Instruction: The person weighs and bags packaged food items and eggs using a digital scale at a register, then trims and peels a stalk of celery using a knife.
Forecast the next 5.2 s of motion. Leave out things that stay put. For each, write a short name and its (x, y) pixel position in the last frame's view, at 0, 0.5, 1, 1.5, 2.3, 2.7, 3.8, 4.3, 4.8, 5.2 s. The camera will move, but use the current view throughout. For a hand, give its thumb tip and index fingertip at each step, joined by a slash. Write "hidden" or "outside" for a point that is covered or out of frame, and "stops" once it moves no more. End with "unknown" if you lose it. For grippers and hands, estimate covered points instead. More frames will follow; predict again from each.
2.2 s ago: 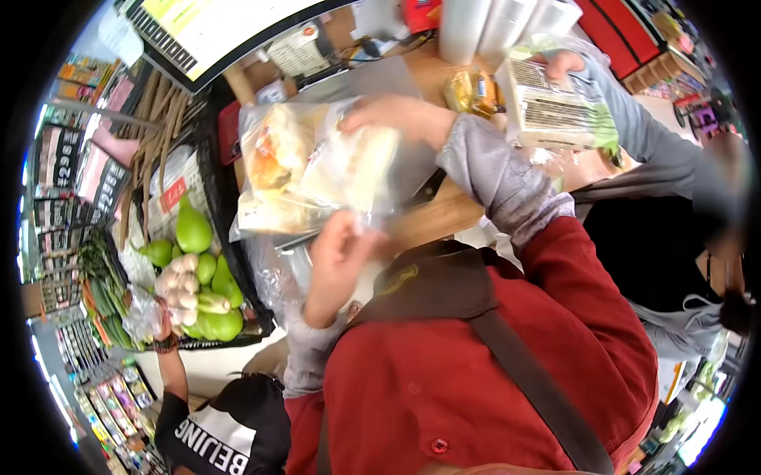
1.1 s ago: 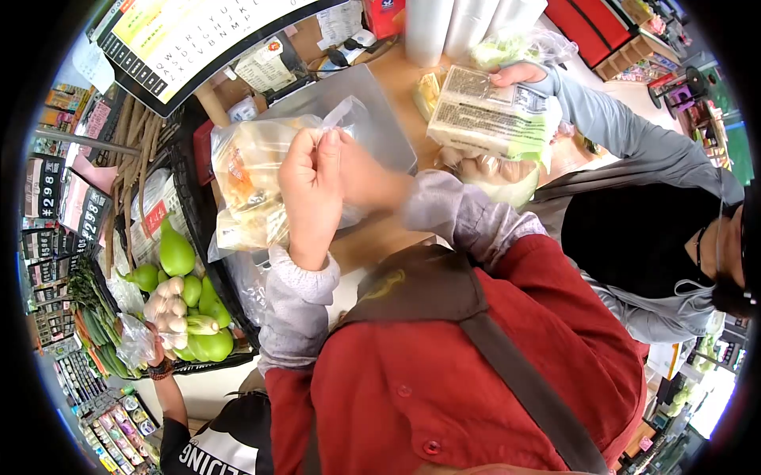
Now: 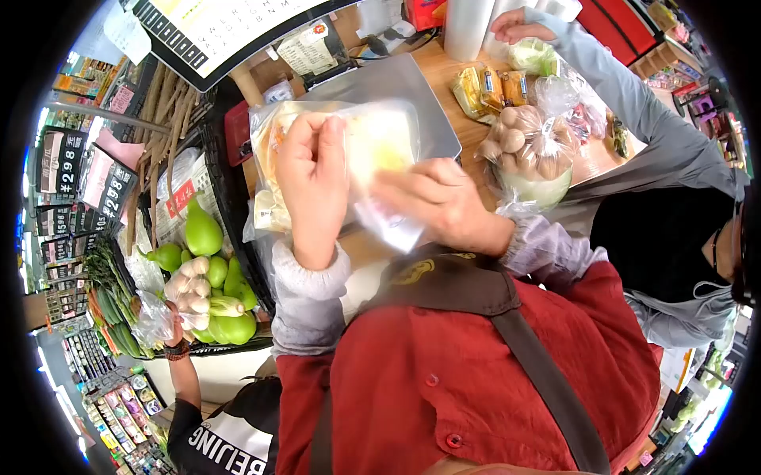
clear plastic bag of packaged bread: (345, 164) (322, 154) (329, 161) stops
yellow triangular sandwich pack: (467, 94) (467, 94) (467, 94) (486, 89) (515, 163) (504, 138) (510, 135) (508, 135) (508, 145) (514, 137)
left hand: (336, 120)/(343, 134) (380, 121)/(386, 131) (388, 130)/(380, 126) (385, 133)/(371, 122) (487, 155)/(497, 150) (491, 175)/(479, 128) (505, 197)/(493, 131) (509, 204)/(491, 132) (507, 198)/(476, 128) (508, 192)/(476, 126)
right hand: (409, 208)/(385, 186) (380, 204)/(368, 195) (503, 96)/(507, 93) (492, 72)/(470, 74) (539, 144)/(509, 129) (552, 110)/(536, 108) (544, 84)/(530, 87) (548, 107)/(533, 106) (556, 114)/(530, 105) (556, 113)/(524, 100)

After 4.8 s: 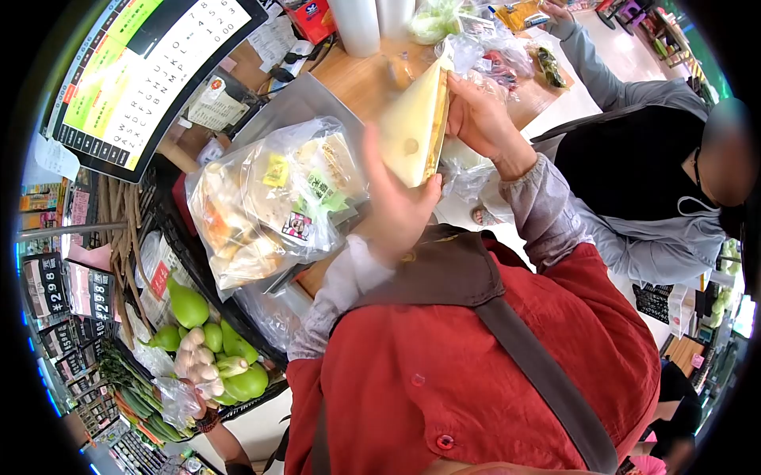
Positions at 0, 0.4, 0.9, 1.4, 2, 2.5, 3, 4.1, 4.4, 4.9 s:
yellow triangular sandwich pack: (416, 125) (420, 114) (389, 71) (371, 89) stops
left hand: (432, 178)/(369, 125) (430, 172)/(371, 122) (406, 155)/(384, 128) (303, 217)/(285, 206) (328, 198)/(290, 193) (299, 239)/(277, 233) (239, 329)/(240, 332) (223, 334)/(230, 338) (235, 332)/(243, 335) (220, 348)/(227, 352)
right hand: (452, 74)/(423, 76) (452, 72)/(416, 73) (405, 49)/(390, 54) (375, 48)/(380, 64) (365, 60)/(377, 55) (325, 101)/(315, 91) (190, 70)/(202, 74) (199, 8)/(214, 21) (192, 49)/(207, 56) (108, 163)/(113, 157)

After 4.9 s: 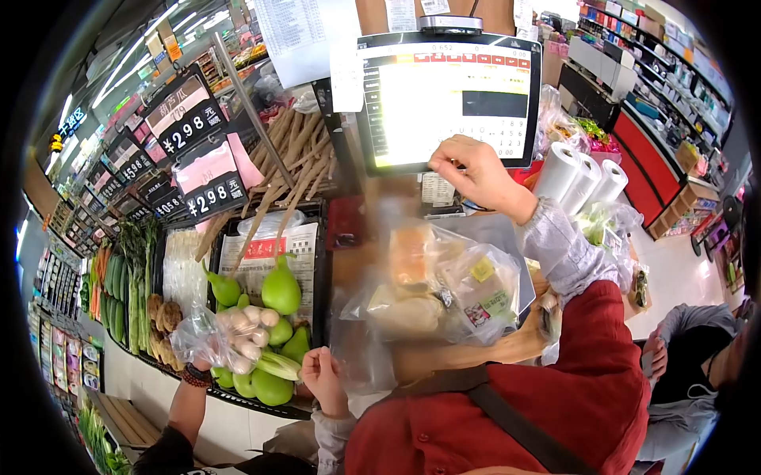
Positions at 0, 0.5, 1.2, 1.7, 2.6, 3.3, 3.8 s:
left hand: (324, 348)/(327, 355) (316, 341)/(320, 349) (329, 338)/(333, 345) (343, 306)/(345, 306) (340, 290)/(339, 290) (339, 279)/(339, 277) (291, 77)/(286, 69)
right hand: (441, 160)/(442, 160) (410, 170)/(416, 169) (473, 118)/(477, 112) (562, 290)/(560, 293) (526, 328)/(529, 323) stops

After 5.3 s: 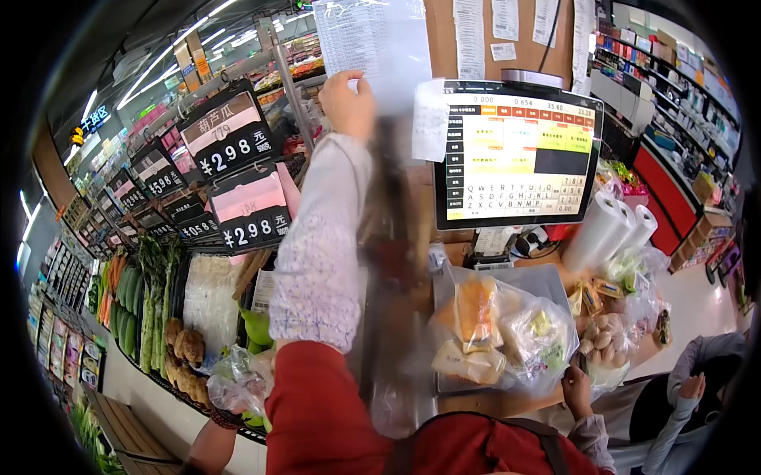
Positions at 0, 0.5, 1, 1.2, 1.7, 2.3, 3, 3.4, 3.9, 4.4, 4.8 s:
white price label sticker: hidden hidden (592, 376) (617, 348) (610, 270) (594, 238) (599, 244) (592, 251) (594, 258) (422, 280) (412, 311)
left hand: (361, 80)/(358, 75) (502, 306)/(503, 291) (485, 363)/(484, 364) (493, 363)/(492, 365) (473, 374)/(474, 378) (450, 372)/(452, 375) (479, 350)/(479, 354) (560, 296)/(559, 286) (588, 280)/(586, 278) (432, 304)/(424, 289) (430, 329)/(414, 317)
right hand: (566, 375)/(567, 377) (567, 375)/(568, 375) (600, 371)/(598, 374) (631, 340)/(627, 344) (631, 272)/(619, 269) (622, 245)/(607, 242) (626, 250)/(612, 247) (622, 257)/(607, 253) (621, 262)/(605, 259) (569, 341)/(573, 346) (569, 291)/(563, 310)

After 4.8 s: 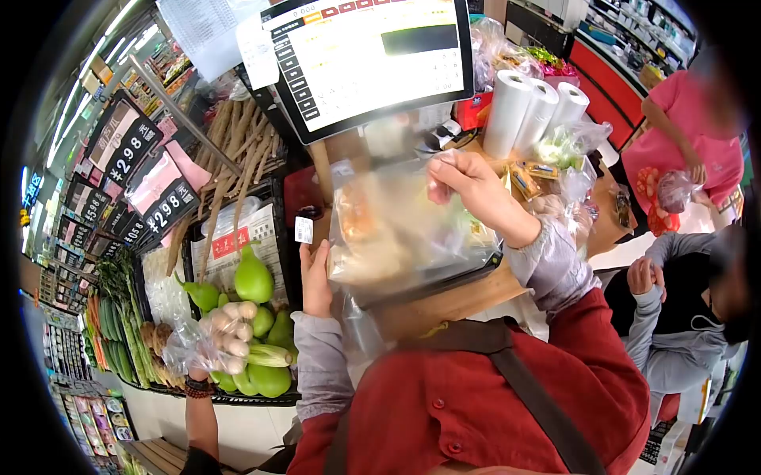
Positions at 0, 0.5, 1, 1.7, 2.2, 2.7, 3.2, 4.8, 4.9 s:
clear plastic bag of packaged bread: (404, 226) (376, 198) (380, 202) (408, 224) stops
white price label sticker: (304, 230) (280, 232) (276, 245) (302, 245) (279, 273) (282, 282) (284, 279) hidden (306, 329)
left hand: (324, 243)/(313, 236) (296, 242)/(294, 230) (296, 256)/(287, 244) (343, 260)/(312, 248) (293, 285)/(288, 278) (288, 294)/(287, 287) (290, 292)/(288, 285) unknown
right hand: (431, 164)/(435, 188) (309, 89)/(329, 135) (290, 107)/(315, 143) (470, 174)/(473, 196) (459, 122)/(458, 111) (450, 110)/(445, 94) (456, 104)/(457, 94) unknown

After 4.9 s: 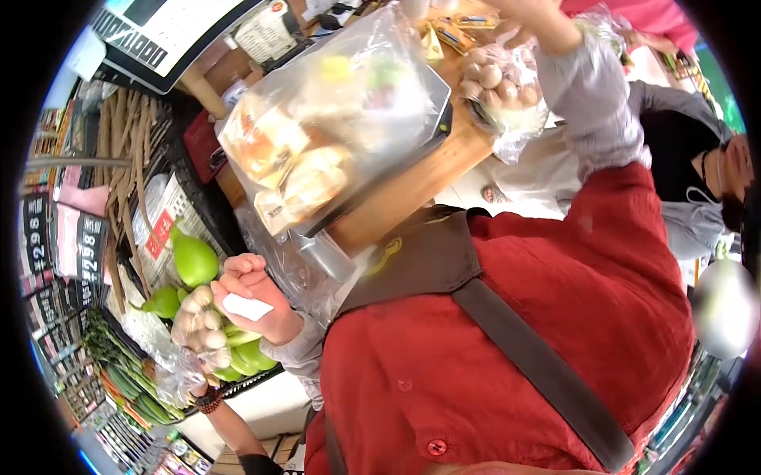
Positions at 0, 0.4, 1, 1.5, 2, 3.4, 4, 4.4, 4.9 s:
clear plastic bag of packaged bread: (327, 125) (327, 125) (327, 125) (327, 125) (327, 127) (478, 18) (499, 43) (319, 94) (336, 108)
white price label sticker: (246, 306) (252, 287) (244, 293) (240, 298) (272, 279) (311, 274) (303, 255) (263, 266) (290, 285)
white price label sticker: hidden hidden (240, 184) (265, 151) (265, 151) outside (415, 87) (244, 147) (286, 132)
left hand: (213, 285)/(250, 296) (209, 269)/(254, 278) (202, 284)/(240, 289) (206, 290)/(239, 295) (237, 272)/(272, 275) (296, 253)/(312, 266) (288, 238)/(308, 251) (238, 257)/(251, 227) (261, 267)/(287, 268)
right hand: outside (461, 125)/(462, 114) (248, 194)/(271, 179) (256, 149)/(256, 111) (373, 31)/(402, 11) unknown

